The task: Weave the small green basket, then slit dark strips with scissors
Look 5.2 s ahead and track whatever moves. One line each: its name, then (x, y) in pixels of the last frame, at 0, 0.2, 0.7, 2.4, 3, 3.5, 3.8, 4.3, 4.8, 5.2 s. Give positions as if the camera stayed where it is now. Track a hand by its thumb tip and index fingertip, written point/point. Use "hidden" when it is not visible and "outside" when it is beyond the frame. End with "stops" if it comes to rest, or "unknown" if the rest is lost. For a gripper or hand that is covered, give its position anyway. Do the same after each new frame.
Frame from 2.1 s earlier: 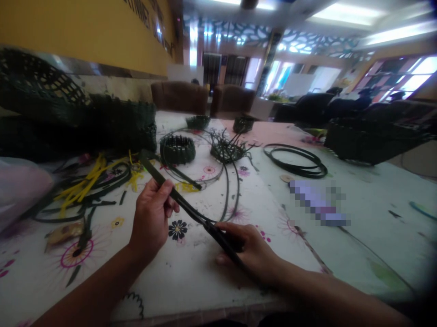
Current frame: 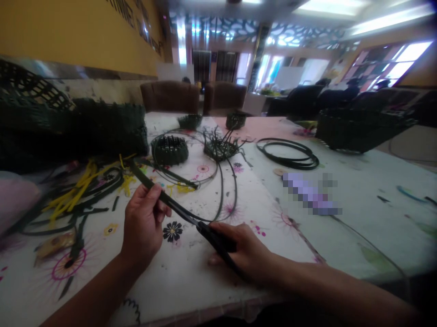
left hand: (162, 184)/(160, 194) (157, 181)/(154, 191) (163, 183)/(159, 194) (152, 176)/(152, 188) (161, 184)/(161, 191) (164, 184)/(160, 193) (163, 184)/(161, 192) (163, 184)/(159, 192) (158, 180)/(153, 189) (168, 186)/(160, 195)
right hand: (208, 264)/(207, 244) (208, 265)/(206, 247) (209, 265)/(205, 238) (210, 264)/(206, 242) (208, 267)/(207, 244) (209, 266)/(205, 233) (208, 267)/(207, 245) (208, 265)/(206, 235) (209, 265)/(207, 241) (209, 266)/(207, 241)

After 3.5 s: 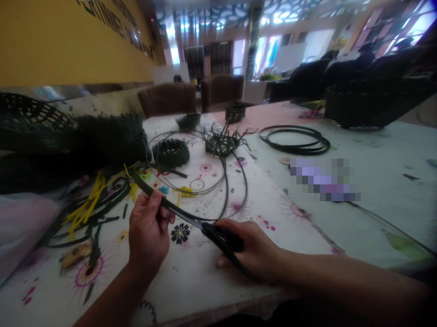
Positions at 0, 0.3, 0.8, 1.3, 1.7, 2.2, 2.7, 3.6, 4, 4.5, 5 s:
left hand: (163, 191)/(160, 199) (162, 191)/(161, 198) (161, 191)/(159, 199) (157, 187)/(153, 196) (166, 192)/(160, 201) (159, 189)/(153, 200) (158, 188)/(152, 198) (156, 186)/(151, 194) (160, 191)/(155, 200) (155, 187)/(148, 196) (162, 190)/(156, 199)
right hand: (216, 267)/(211, 234) (215, 268)/(213, 245) (215, 267)/(212, 236) (216, 266)/(213, 242) (215, 267)/(213, 242) (214, 267)/(212, 240) (217, 267)/(213, 243) (216, 269)/(216, 247) (215, 267)/(212, 236) (215, 268)/(213, 240) (216, 271)/(216, 248)

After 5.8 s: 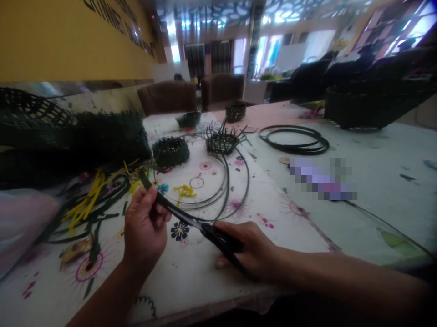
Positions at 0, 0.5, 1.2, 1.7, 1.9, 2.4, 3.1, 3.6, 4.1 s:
right hand: (216, 268)/(217, 247) (215, 269)/(212, 236) (215, 266)/(212, 235) (215, 264)/(214, 239) (216, 265)/(215, 242) (215, 269)/(212, 239) (215, 267)/(209, 233) (216, 269)/(213, 244) (215, 267)/(212, 235)

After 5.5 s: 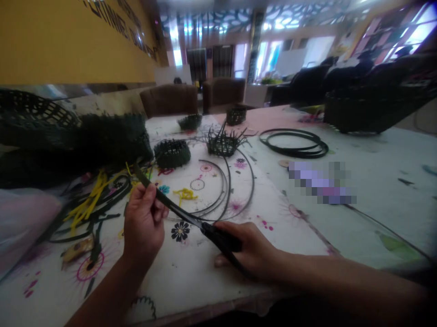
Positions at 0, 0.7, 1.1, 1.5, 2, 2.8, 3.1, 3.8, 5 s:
left hand: (159, 186)/(151, 197) (158, 184)/(150, 196) (161, 190)/(155, 202) (160, 187)/(153, 199) (168, 190)/(160, 201) (166, 190)/(159, 199) (163, 187)/(155, 199) (166, 189)/(162, 200) (165, 189)/(156, 196)

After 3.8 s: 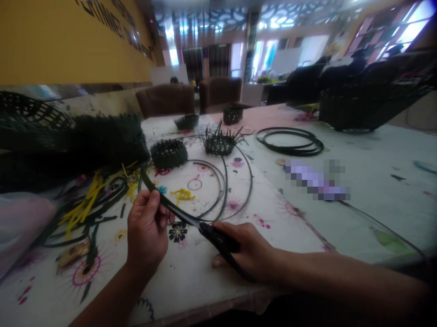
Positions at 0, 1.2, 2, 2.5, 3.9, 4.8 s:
left hand: (162, 190)/(158, 201) (161, 190)/(152, 197) (164, 192)/(155, 200) (165, 193)/(157, 200) (172, 196)/(171, 206) (154, 180)/(152, 190)
right hand: (212, 266)/(212, 243) (211, 269)/(210, 234) (210, 268)/(208, 232) (210, 268)/(212, 244) (210, 262)/(212, 234) (213, 267)/(208, 234)

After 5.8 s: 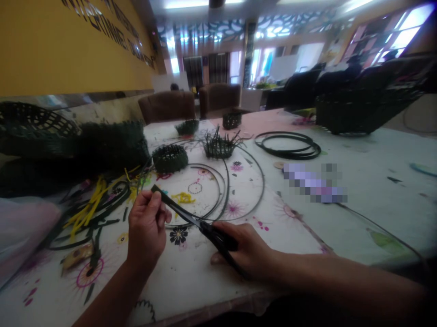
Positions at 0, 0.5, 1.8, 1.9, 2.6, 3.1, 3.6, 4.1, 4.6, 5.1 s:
long dark green strip: (171, 203) (172, 204) (177, 206) (177, 205) (180, 205) (180, 204) (179, 204) (182, 204) stops
left hand: (163, 192)/(156, 199) (166, 195)/(159, 204) (170, 197)/(166, 208) (169, 196)/(166, 208) (175, 198)/(172, 209) (175, 199)/(173, 211) (178, 201)/(176, 212) (181, 202)/(180, 215) (186, 206)/(184, 218) (185, 205)/(184, 216)
right hand: (210, 264)/(212, 243) (210, 265)/(209, 237) (211, 264)/(211, 244) (211, 265)/(210, 241) (212, 263)/(210, 241) (210, 266)/(209, 238) (210, 264)/(210, 243) (209, 265)/(207, 237) stops

